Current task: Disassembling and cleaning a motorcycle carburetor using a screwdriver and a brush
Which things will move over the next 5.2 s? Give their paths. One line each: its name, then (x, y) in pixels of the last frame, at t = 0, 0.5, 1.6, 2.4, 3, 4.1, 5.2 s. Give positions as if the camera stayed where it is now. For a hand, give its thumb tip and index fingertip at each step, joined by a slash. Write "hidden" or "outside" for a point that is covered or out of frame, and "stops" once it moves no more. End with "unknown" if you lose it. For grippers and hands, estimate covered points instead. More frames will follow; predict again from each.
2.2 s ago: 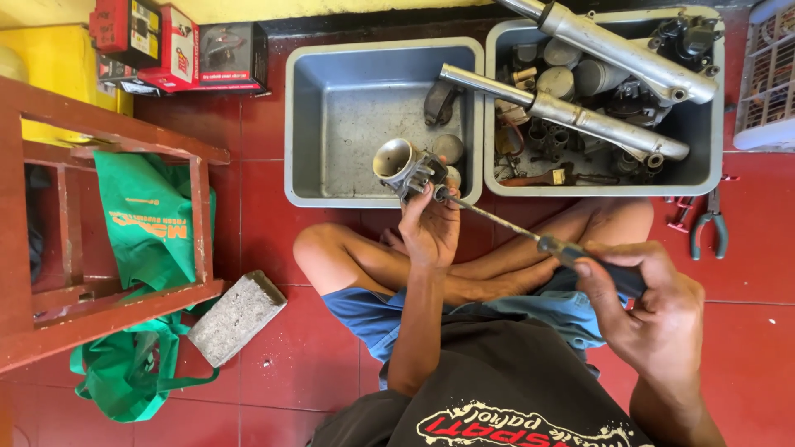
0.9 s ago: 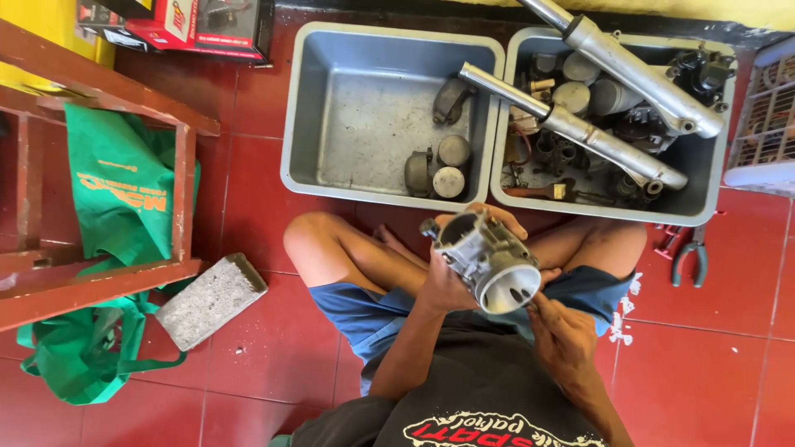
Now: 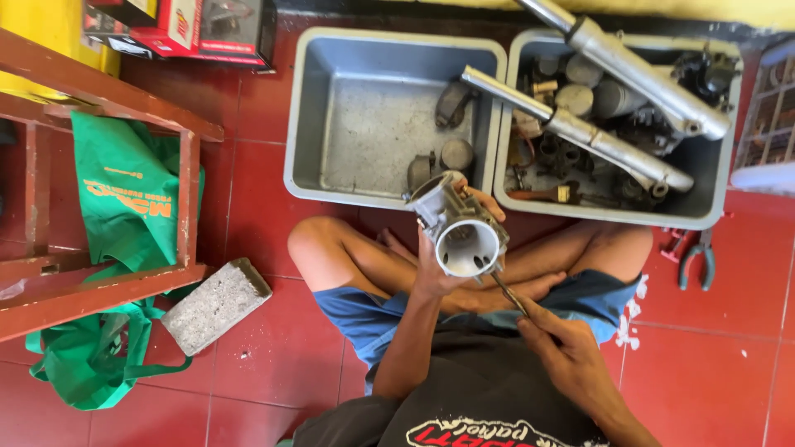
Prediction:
metal carburetor body: (457, 227) (461, 221) (450, 204) (451, 197) (445, 214) (437, 156) (430, 167)
black-handled screwdriver: (522, 308) (519, 299) (538, 269) (546, 265) (535, 274) (633, 233) hidden
left hand: (489, 269)/(459, 186) (492, 264)/(463, 180) (493, 238)/(453, 170) (489, 228)/(467, 177) (432, 201)/(466, 189) (434, 156)/(472, 140) (428, 171)/(451, 166)
right hand: (522, 329)/(512, 298) (521, 323)/(514, 293) (542, 283)/(530, 253) (548, 282)/(540, 259) (533, 279)/(555, 313) (645, 255)/(653, 238) (544, 199)/(547, 197)

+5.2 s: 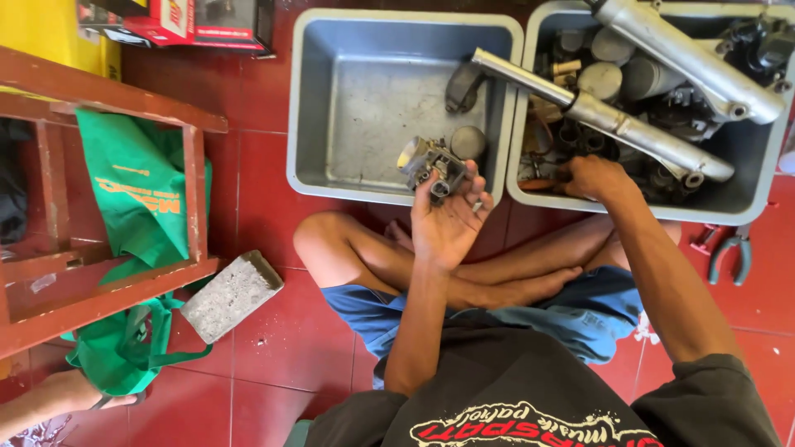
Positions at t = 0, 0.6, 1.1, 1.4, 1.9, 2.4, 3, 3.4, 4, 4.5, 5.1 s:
metal carburetor body: (432, 168) (445, 174) (465, 186) (477, 192) (461, 186) (458, 187) (453, 180) (462, 186) (456, 200) (473, 185) (504, 201)
orange-handled brush: (553, 186) (651, 209) (581, 226) (551, 246) (554, 259) (494, 244) (591, 249) (576, 230) (614, 263) (615, 274) (611, 232)
left hand: (430, 172)/(455, 166) (452, 181)/(478, 173) (476, 199)/(484, 190) (491, 228)/(481, 195) (431, 183)/(481, 184) (492, 215)/(433, 177) (419, 188)/(468, 162) (422, 189)/(475, 163) (421, 194)/(463, 175) (481, 209)/(444, 170) (521, 236)/(483, 193)
right hand: (561, 186)/(565, 182) (610, 200)/(628, 200) (537, 226)/(556, 236) (525, 229)/(527, 221) (517, 246)/(525, 245) (468, 235)/(474, 245) (550, 225)/(649, 237) (541, 214)/(548, 217) (569, 258)/(580, 251) (572, 251)/(592, 251) (571, 201)/(572, 200)

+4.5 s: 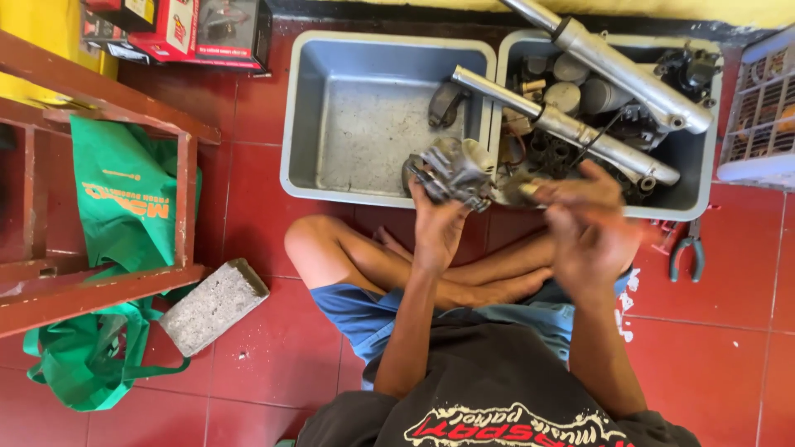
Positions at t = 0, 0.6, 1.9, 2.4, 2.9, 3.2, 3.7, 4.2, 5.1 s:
metal carburetor body: (455, 174) (485, 182) (458, 173) (477, 182) (472, 193) (470, 192) (467, 188) (460, 174) (456, 174)
orange-handled brush: (578, 209) (571, 177) (514, 236) (604, 230) (503, 217) (505, 219) (553, 201) (574, 207) (485, 241)
left hand: (463, 193)/(429, 163) (500, 211)/(465, 175) (484, 195)/(437, 172) (486, 204)/(455, 177) (497, 215)/(452, 198) (490, 213)/(453, 193) (471, 208)/(431, 188) (471, 197)/(445, 159) (458, 197)/(434, 165)
right hand: (543, 204)/(559, 206) (538, 163)/(539, 165) (484, 218)/(492, 215) (554, 211)/(566, 206) (490, 205)/(483, 206) (499, 216)/(485, 207) (519, 201)/(515, 194) (535, 197)/(544, 188) (464, 241)/(470, 222)

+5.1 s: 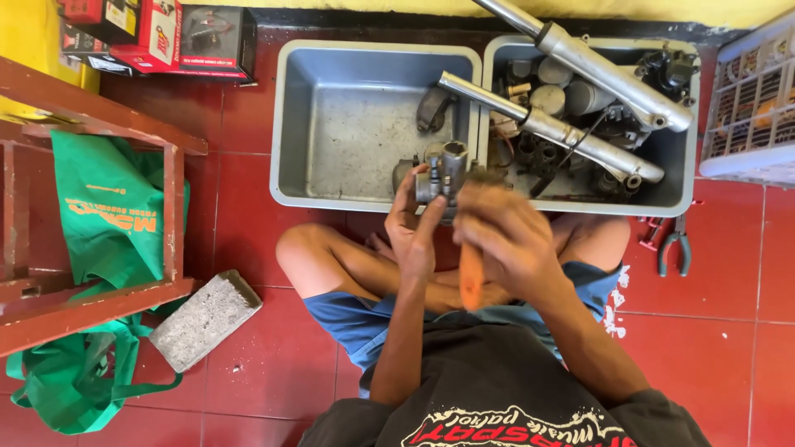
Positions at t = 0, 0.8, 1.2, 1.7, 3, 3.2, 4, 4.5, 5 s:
metal carburetor body: (442, 178) (429, 207) (379, 156) (375, 143) (392, 137) (392, 137) (371, 169) stops
orange-handled brush: (473, 242) (511, 212) (528, 162) (469, 150) (629, 139) (619, 138) (605, 139) (611, 135) (605, 143)
left hand: (446, 199)/(422, 168) (404, 197)/(423, 191) (356, 174)/(358, 164) (390, 167)/(363, 147) (545, 150)/(544, 138) (523, 128)/(527, 119) (361, 194)/(382, 144) (520, 98)/(511, 103) (565, 104)/(536, 87)
right hand: (452, 243)/(458, 224) (474, 218)/(491, 221) (503, 166)/(511, 176) (455, 152)/(455, 155) (612, 134)/(610, 149) (603, 135)/(603, 152) (590, 136)/(590, 151) (591, 134)/(594, 151) (585, 139)/(589, 160)

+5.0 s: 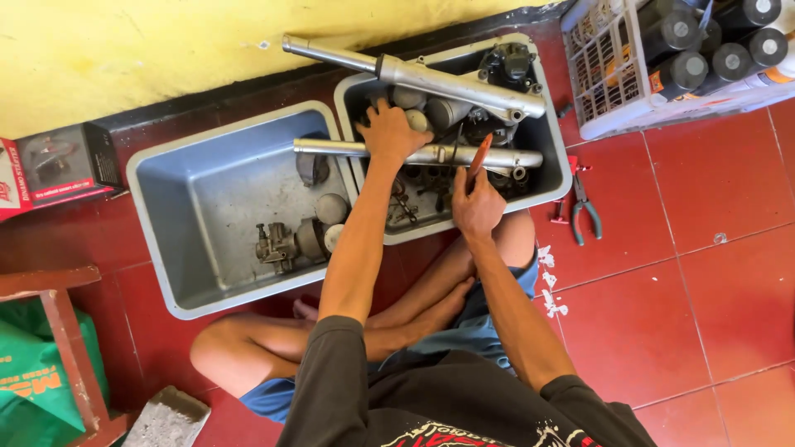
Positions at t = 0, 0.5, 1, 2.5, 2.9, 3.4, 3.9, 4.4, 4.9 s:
orange-handled brush: (476, 165) (490, 176) (400, 316) (400, 278) (393, 302) (431, 276) (404, 336) (406, 316) (360, 338)
metal piston with side ports: (414, 122) (396, 165) (361, 286) (388, 293) (381, 286) (372, 294) (351, 295) (356, 288) (338, 285)
left hand: (431, 135)/(401, 124) (398, 185)/(378, 156) (318, 283)/(346, 260) (351, 278)/(379, 274) (349, 278)/(374, 271) (320, 278)/(369, 269) (305, 274)/(347, 273) (303, 276)/(342, 272) (304, 284)/(315, 264)
right hand: (457, 167)/(469, 185) (476, 178)/(482, 186) (363, 322)/(371, 322) (381, 283)/(393, 295) (368, 296)/(376, 292) (426, 264)/(416, 283) (392, 341)/(383, 330) (390, 313)/(393, 299) (347, 347)/(331, 314)

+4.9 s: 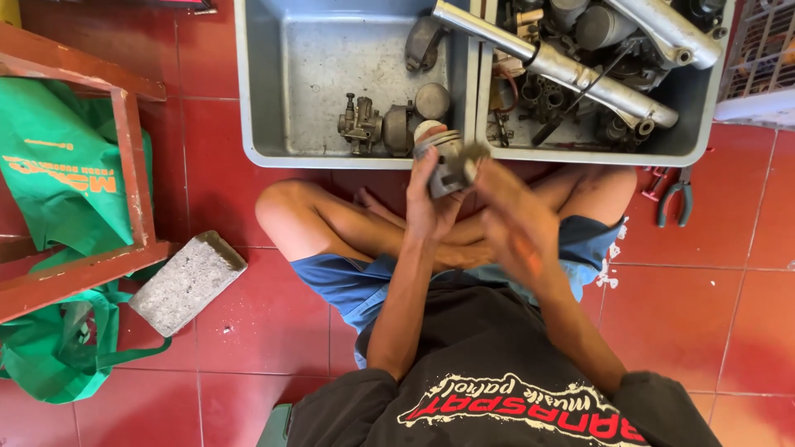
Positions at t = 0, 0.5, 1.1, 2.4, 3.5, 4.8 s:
orange-handled brush: (503, 211) (487, 231) (504, 230) (513, 249) (485, 240) (494, 230)
metal piston with side ports: (442, 164) (453, 170) (452, 173) (433, 179) (452, 166) (435, 156)
left hand: (428, 143)/(439, 128) (428, 145)/(449, 134) (429, 151)/(453, 138) (394, 154)/(433, 138) (423, 144)/(454, 128) (423, 151)/(413, 126)
right hand: (484, 216)/(476, 177) (474, 232)/(467, 214) (494, 236)/(486, 214) (507, 255)/(498, 234) (474, 224)/(465, 214) (487, 233)/(476, 200)

